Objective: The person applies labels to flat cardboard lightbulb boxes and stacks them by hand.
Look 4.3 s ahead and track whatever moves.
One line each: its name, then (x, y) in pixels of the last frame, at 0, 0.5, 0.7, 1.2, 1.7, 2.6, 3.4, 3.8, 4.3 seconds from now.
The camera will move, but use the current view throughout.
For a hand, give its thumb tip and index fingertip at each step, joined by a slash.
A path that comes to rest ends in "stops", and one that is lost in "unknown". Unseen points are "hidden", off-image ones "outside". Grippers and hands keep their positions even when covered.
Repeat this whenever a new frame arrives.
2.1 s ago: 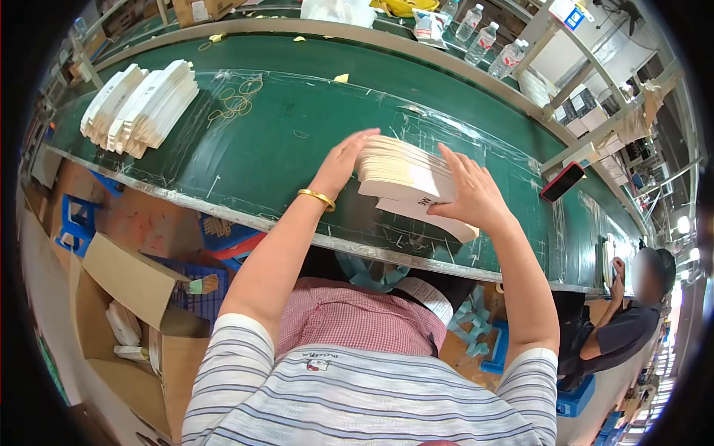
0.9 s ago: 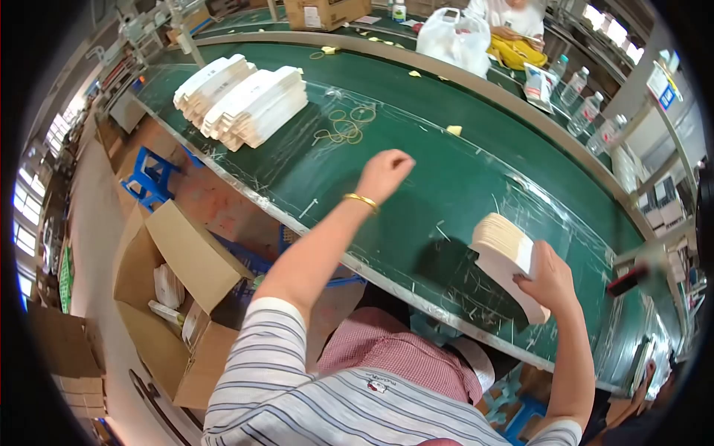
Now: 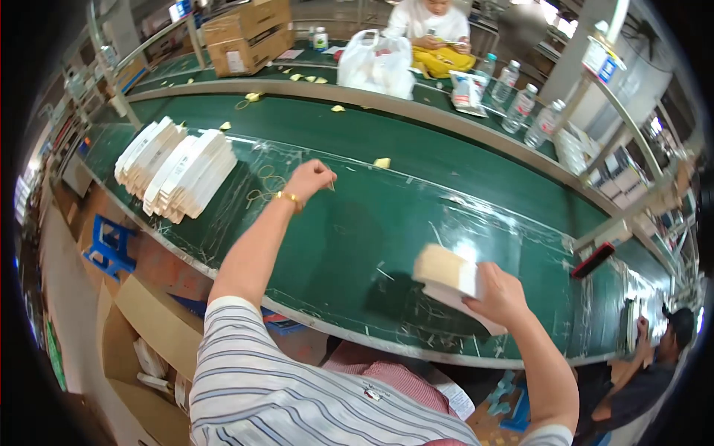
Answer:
stack of flat white lightbulb boxes: (455, 285) (526, 353) (529, 363) (506, 366) (450, 445) (434, 430) (440, 423) (437, 410) (433, 409)
yellow rubber band: (331, 184) hidden hidden hidden hidden hidden hidden (479, 418) (472, 416)
left hand: (330, 179)/(327, 181) (478, 354)/(489, 342) (495, 372)/(498, 341) (486, 385)/(495, 345) outside/(463, 414) (415, 439)/(439, 399) (425, 431)/(442, 392) (423, 414)/(437, 380) (419, 416)/(434, 381)
right hand: (468, 299)/(482, 271) (540, 362)/(539, 338) (539, 374)/(534, 353) (518, 384)/(510, 358) (485, 438)/(480, 435) (454, 426)/(455, 417) (497, 415)/(490, 410) (486, 424)/(480, 421) (488, 417)/(480, 415)

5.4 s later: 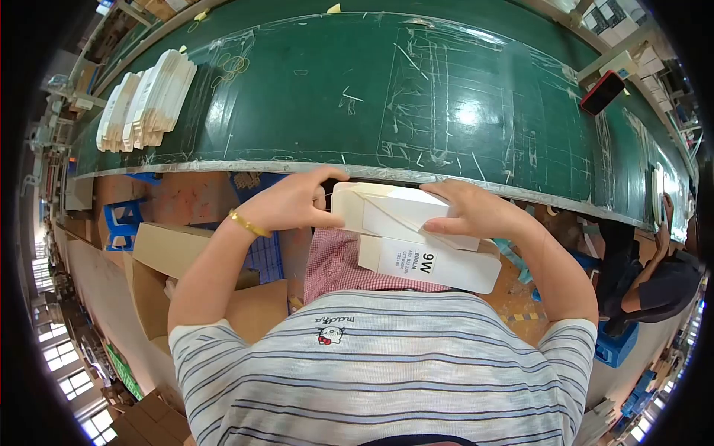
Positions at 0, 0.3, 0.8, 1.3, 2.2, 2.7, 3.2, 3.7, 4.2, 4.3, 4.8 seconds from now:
stack of flat white lightbulb boxes: (413, 234) (404, 231) (415, 240) (413, 239) (288, 172) (198, 93) stops
stack of flat white lightbulb boxes: hidden hidden hidden hidden (217, 310) (217, 310) (217, 310) (217, 305) (206, 305) (192, 313) (170, 312)
left hand: (337, 219)/(339, 183) (311, 201)/(308, 187) (344, 210)/(351, 185) (511, 276)/(526, 264) (226, 204)/(234, 192) (162, 129)/(168, 130) (151, 274)/(152, 269) (224, 312)/(207, 305) (207, 309)/(196, 305) (192, 315)/(184, 315) (160, 340)/(156, 332)
right hand: (428, 228)/(428, 188) (424, 224)/(418, 195) (426, 232)/(425, 204) (412, 239)/(415, 208) (335, 111)/(331, 101) (323, 122)/(322, 109) (280, 144)/(269, 126) (237, 176)/(201, 165) (236, 173)/(202, 163) (237, 172)/(203, 163) (206, 240)/(176, 220)

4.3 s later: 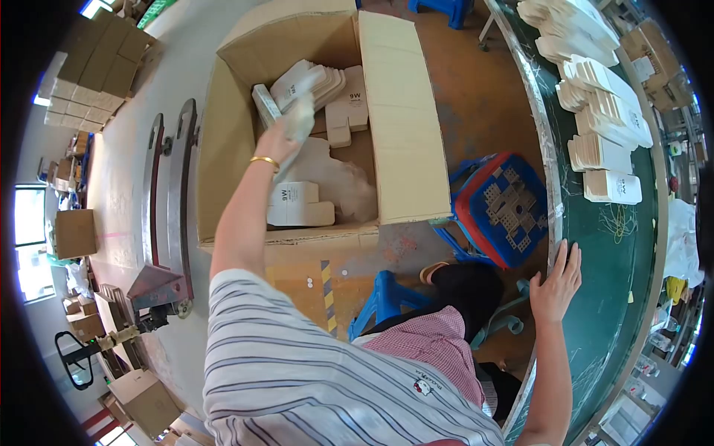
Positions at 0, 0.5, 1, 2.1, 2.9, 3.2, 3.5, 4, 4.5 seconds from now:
stack of flat white lightbulb boxes: (292, 132) (344, 194) (585, 394) (545, 437) (523, 432) (532, 428) (537, 426) (550, 406) (553, 403)
yellow rubber band: hidden (351, 200) (585, 386) (534, 426) (531, 434) (532, 436) (561, 392) (598, 303) (595, 302)
left hand: (293, 140)/(286, 122) (282, 209)/(283, 164) (565, 408)/(577, 381) (556, 427)/(557, 419) (537, 434)/(538, 432) (537, 431)/(536, 430) outside/(493, 444) (612, 307)/(607, 304) (620, 238)/(622, 228)
right hand: (545, 275)/(568, 240) (509, 305)/(549, 273) (553, 427)/(578, 420) outside/(554, 438) (521, 445)/(527, 427) (530, 442)/(536, 426) (538, 438)/(543, 425) (554, 415)/(551, 408) (550, 421)/(546, 416)

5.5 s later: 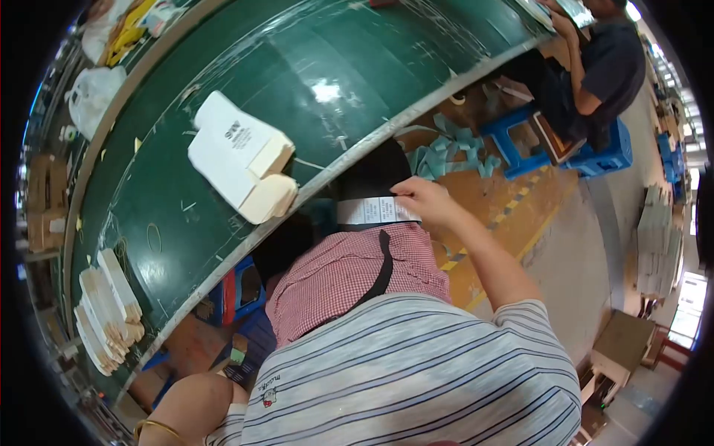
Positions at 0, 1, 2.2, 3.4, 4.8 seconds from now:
strip of printed labels on blue backing: (377, 210) (328, 269) (425, 199) (371, 199) (317, 165)
left hand: (265, 313)/(260, 308) (54, 293)/(67, 279) (256, 303)/(251, 295) (353, 221)/(347, 190) (221, 179)/(207, 165)
right hand: (396, 198)/(395, 192) (470, 229)/(466, 227) (495, 302)/(499, 295) (375, 205)/(365, 197) (274, 146)/(268, 148)

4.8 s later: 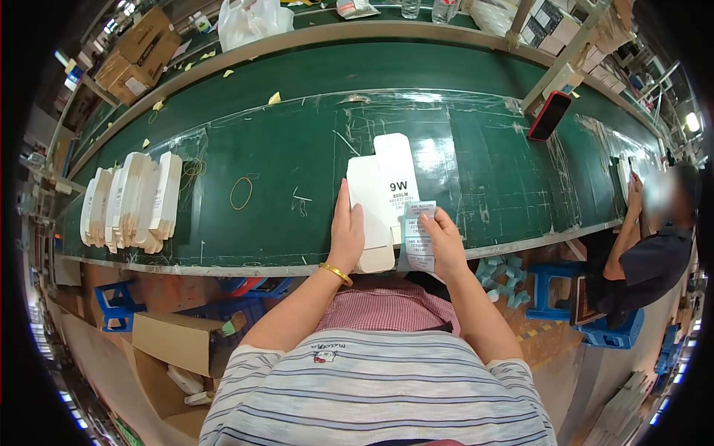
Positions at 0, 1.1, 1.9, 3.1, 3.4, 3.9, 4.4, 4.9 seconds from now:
strip of printed labels on blue backing: (419, 236) (409, 261) (408, 234) (420, 229) (413, 229) (409, 228) (409, 230) (410, 238)
left hand: (362, 207)/(352, 183) (392, 236)/(397, 226) (390, 207)/(382, 194) (379, 201)/(380, 191) (380, 214)/(381, 205) (375, 214)/(384, 200) (377, 214)/(388, 199) (378, 214)/(393, 198)
right hand: (423, 216)/(415, 213) (411, 254)/(411, 253) (414, 229)/(410, 216) (426, 223)/(421, 206) (418, 225)/(413, 208) (414, 225)/(409, 209) (415, 227)/(411, 211) (419, 234)/(414, 217)

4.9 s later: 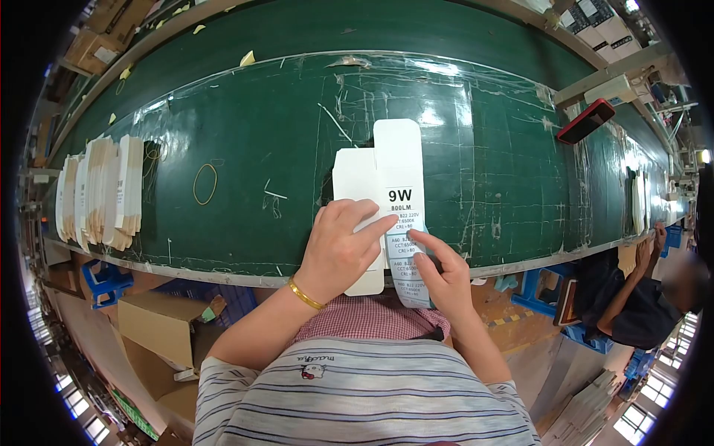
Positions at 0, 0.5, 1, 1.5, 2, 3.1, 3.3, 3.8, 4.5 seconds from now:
strip of printed labels on blue backing: (407, 263) (420, 320) (418, 332) (420, 339) (450, 328) (422, 331) (417, 327) (411, 311) (406, 285)
single flat white 9W box: (378, 201) (378, 201) (378, 199) (378, 194) (278, 153) (216, 161) stops
left hand: (369, 236)/(392, 219) (398, 265)/(411, 232) (389, 251)/(390, 245) (393, 255)/(408, 245) (280, 229)/(297, 216) (412, 328)/(419, 307) (412, 319)/(420, 297) (403, 296)/(408, 284) (386, 252)/(387, 205)
right hand: (419, 259)/(414, 235) (419, 309)/(423, 287) (422, 317)/(432, 295) (428, 348)/(428, 315) (446, 348)/(468, 308) (428, 321)/(430, 314) (425, 315)/(426, 308) (416, 313)/(415, 304) (413, 270)/(402, 270)

